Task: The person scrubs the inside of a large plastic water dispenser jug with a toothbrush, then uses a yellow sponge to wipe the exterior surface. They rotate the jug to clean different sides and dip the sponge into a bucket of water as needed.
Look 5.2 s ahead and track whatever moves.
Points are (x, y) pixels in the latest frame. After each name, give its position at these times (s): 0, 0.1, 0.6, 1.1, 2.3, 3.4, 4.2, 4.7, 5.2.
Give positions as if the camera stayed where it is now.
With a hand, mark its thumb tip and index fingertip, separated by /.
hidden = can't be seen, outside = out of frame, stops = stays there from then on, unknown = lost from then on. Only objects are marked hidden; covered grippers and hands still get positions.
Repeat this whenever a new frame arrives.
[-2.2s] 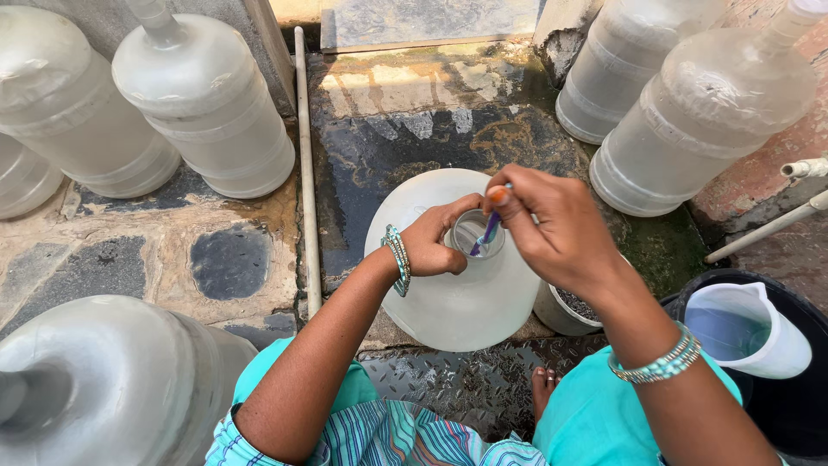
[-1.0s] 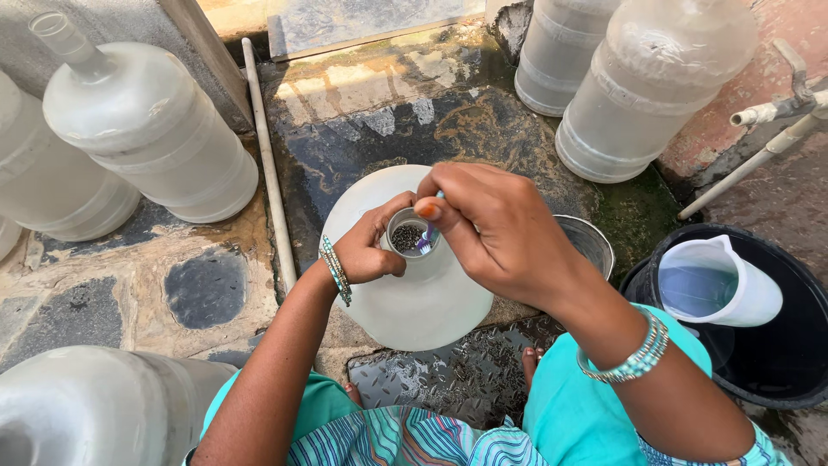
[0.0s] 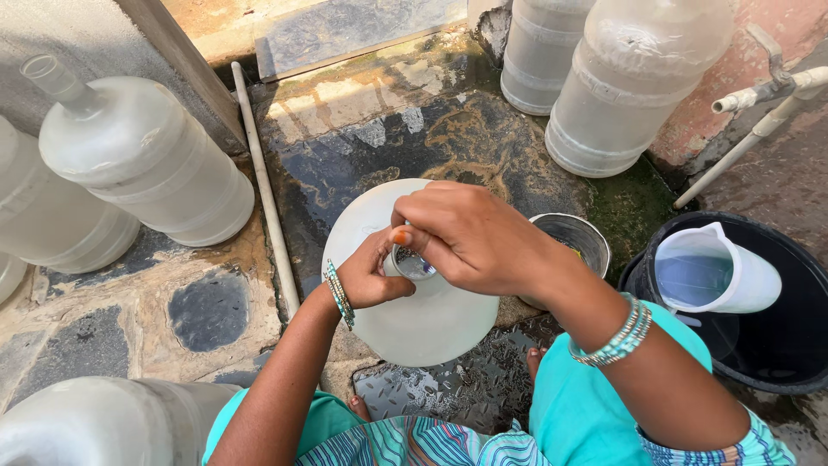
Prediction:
purple and teal toothbrush: (418, 255) (432, 245) (432, 244) (431, 242) (428, 240) (451, 214) (431, 230) (426, 226) (440, 218)
left hand: (409, 291)/(423, 248) (401, 290)/(423, 245) (416, 301)/(432, 264) (411, 292)/(439, 238) (447, 290)/(432, 213) (433, 296)/(414, 202) (435, 301)/(424, 214) (451, 270)/(411, 203) (409, 287)/(409, 211)
right hand: (396, 242)/(412, 236) (413, 258)/(428, 250) (416, 291)/(411, 284) (411, 207)/(422, 227) (408, 215)/(427, 224) (470, 179)/(468, 200) (424, 205)/(432, 219) (413, 209)/(425, 219) (441, 186)/(447, 202)

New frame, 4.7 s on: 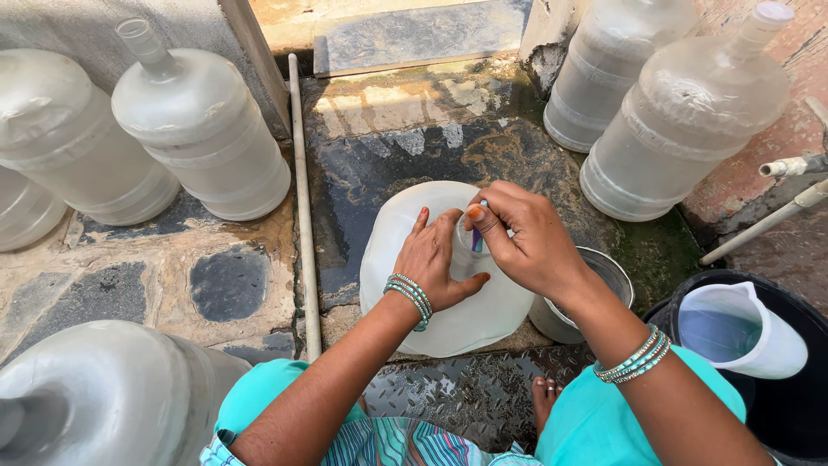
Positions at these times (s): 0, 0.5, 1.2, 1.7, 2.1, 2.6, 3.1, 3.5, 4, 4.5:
large translucent plastic water jug: (448, 269) (448, 271) (449, 267) (444, 268) (447, 271) (453, 272) (453, 269) (435, 260) (427, 242) (418, 241)
purple and teal toothbrush: (477, 232) (504, 223) (477, 227) (513, 214) (530, 217) (533, 231) (596, 229) (595, 260) (553, 290) (553, 290)
yellow sponge: hidden hidden hidden hidden hidden hidden (584, 289) (584, 289) (576, 273) (571, 262)
left hand: (485, 280)/(458, 209) (442, 290)/(454, 217) (473, 283)/(462, 213) (466, 279)/(448, 207) (470, 290)/(456, 219) (472, 297)/(466, 222) (475, 295)/(474, 223) (458, 272)/(441, 203) (444, 249)/(425, 190) (435, 241)/(410, 183)
right hand: (472, 212)/(477, 224) (517, 192)/(512, 209) (471, 199)/(475, 221) (546, 185)/(527, 205) (552, 183)/(536, 206) (564, 198)/(548, 224) (656, 214)/(623, 221) (588, 232)/(595, 235) (582, 281)/(590, 282) (583, 266)/(579, 262)

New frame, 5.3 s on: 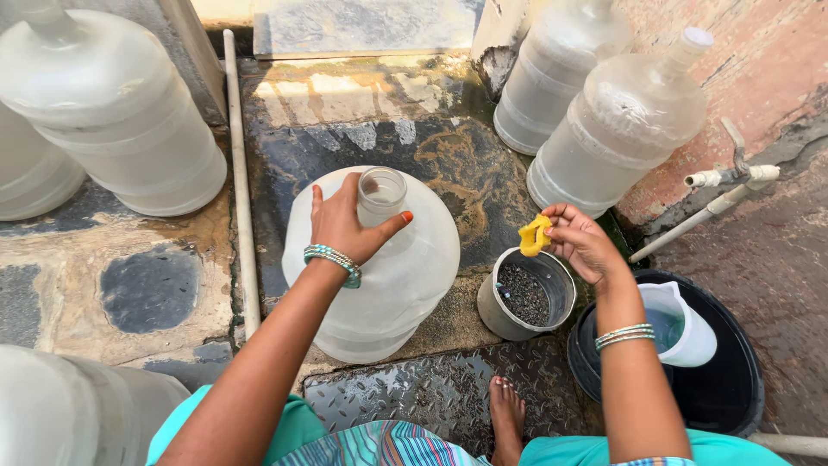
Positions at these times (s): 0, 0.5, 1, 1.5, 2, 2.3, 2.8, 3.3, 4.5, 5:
yellow sponge: (534, 234) (464, 241) (410, 249) (400, 225) (398, 233) (390, 231) (397, 239) (393, 232) (407, 238) (427, 217)
left hand: (411, 218)/(375, 184) (409, 214)/(369, 173) (412, 231)/(407, 218) (398, 223)/(387, 208) (390, 217)/(391, 210) (380, 211)/(383, 206) (398, 234)/(380, 199) (408, 248)/(389, 193) (411, 261)/(408, 211) (389, 205)/(383, 181)
right hand: (549, 228)/(544, 213) (481, 227)/(467, 212) (429, 218)/(420, 206) (413, 239)/(398, 205) (413, 252)/(396, 199) (409, 253)/(396, 190) (420, 228)/(409, 229) (416, 229)/(408, 233) (420, 231)/(424, 227) (445, 206)/(444, 198)

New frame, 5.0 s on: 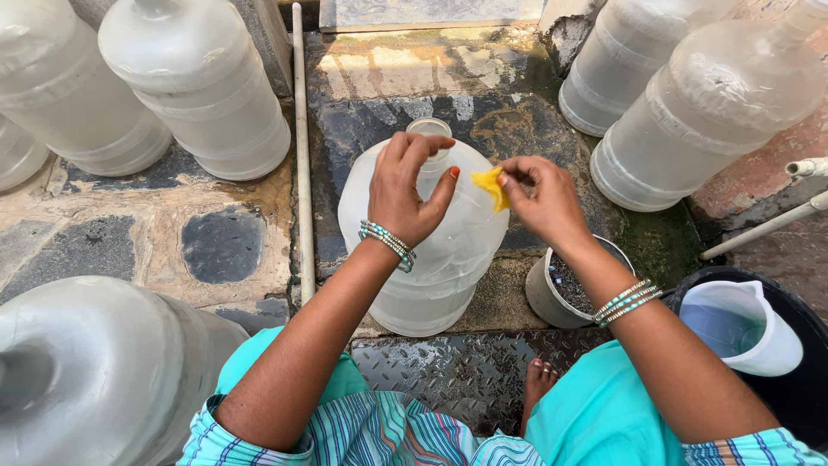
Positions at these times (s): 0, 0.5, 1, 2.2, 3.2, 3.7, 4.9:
large translucent plastic water jug: (423, 233) (422, 227) (442, 225) (401, 236) (402, 265) (390, 227) (400, 238)
yellow sponge: (490, 185) (419, 238) (433, 263) (413, 241) (418, 238) (420, 236) (476, 221)
left hand: (450, 174)/(445, 149) (463, 138)/(441, 123) (432, 142)/(405, 131) (371, 183)/(364, 178) (353, 179)/(346, 183) (329, 165)/(325, 166) (332, 169)/(316, 147)
right hand: (505, 181)/(504, 172) (410, 292)/(400, 256) (438, 332)/(421, 279) (392, 302)/(389, 245) (367, 181)/(373, 173) (395, 286)/(404, 240) (483, 242)/(474, 209)

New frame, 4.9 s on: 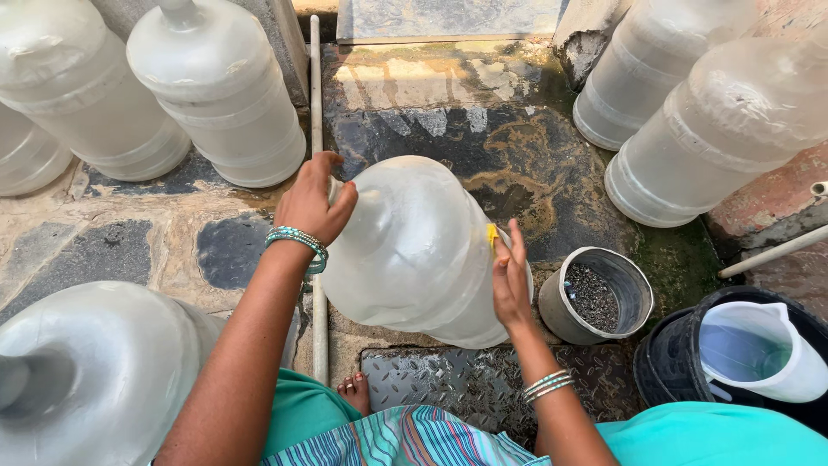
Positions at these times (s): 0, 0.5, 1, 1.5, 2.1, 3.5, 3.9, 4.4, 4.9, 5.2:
large translucent plastic water jug: (417, 251) (417, 256) (410, 265) (411, 274) (403, 272) (402, 264) (397, 256) stops
yellow sponge: (493, 236) (470, 226) (427, 231) (420, 224) (478, 243) (515, 256) (511, 254) (503, 250) (422, 253) (521, 259)
left hand: (351, 181)/(336, 159) (342, 193)/(331, 196) (325, 208)/(309, 211) (319, 216)/(305, 217) (310, 210)/(297, 210) (315, 206)/(298, 206) (306, 206)/(295, 205) (309, 199)/(298, 200) (300, 203)/(291, 206) (301, 199)/(292, 202)
right hand: (501, 257)/(490, 223) (490, 261)/(476, 222) (449, 283)/(439, 228) (451, 273)/(428, 220) (493, 253)/(482, 238) (524, 245)/(515, 247) (526, 247)/(516, 245) (501, 262)/(509, 246) (423, 310)/(434, 247) (527, 261)/(528, 253)

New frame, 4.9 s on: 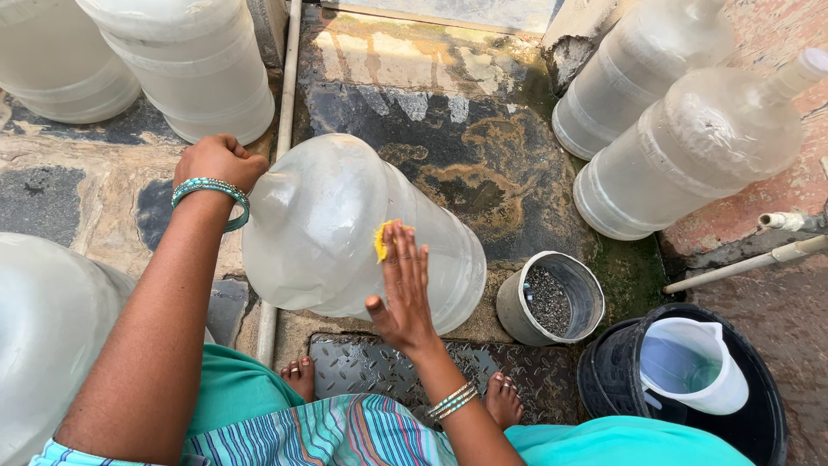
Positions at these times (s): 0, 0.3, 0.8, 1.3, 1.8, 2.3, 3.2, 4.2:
large translucent plastic water jug: (360, 234) (358, 233) (360, 232) (365, 224) (368, 222) (375, 219) (385, 214) (376, 203)
yellow sponge: (384, 239) (485, 256) (481, 263) (456, 243) (405, 243) (410, 213) (425, 211) (410, 268)
left hand: (257, 170)/(247, 173) (259, 166)/(247, 168) (258, 164)/(249, 164) (287, 161)/(271, 158) (299, 163)/(288, 159) (312, 155)/(300, 157) (355, 170)/(341, 159) (377, 156)/(364, 152)
right hand: (379, 300)/(398, 234) (491, 259)/(493, 251) (478, 267)/(486, 258) (443, 263)/(462, 234) (378, 301)/(410, 232) (389, 272)/(410, 209) (386, 258)/(435, 196) (365, 313)/(399, 256)

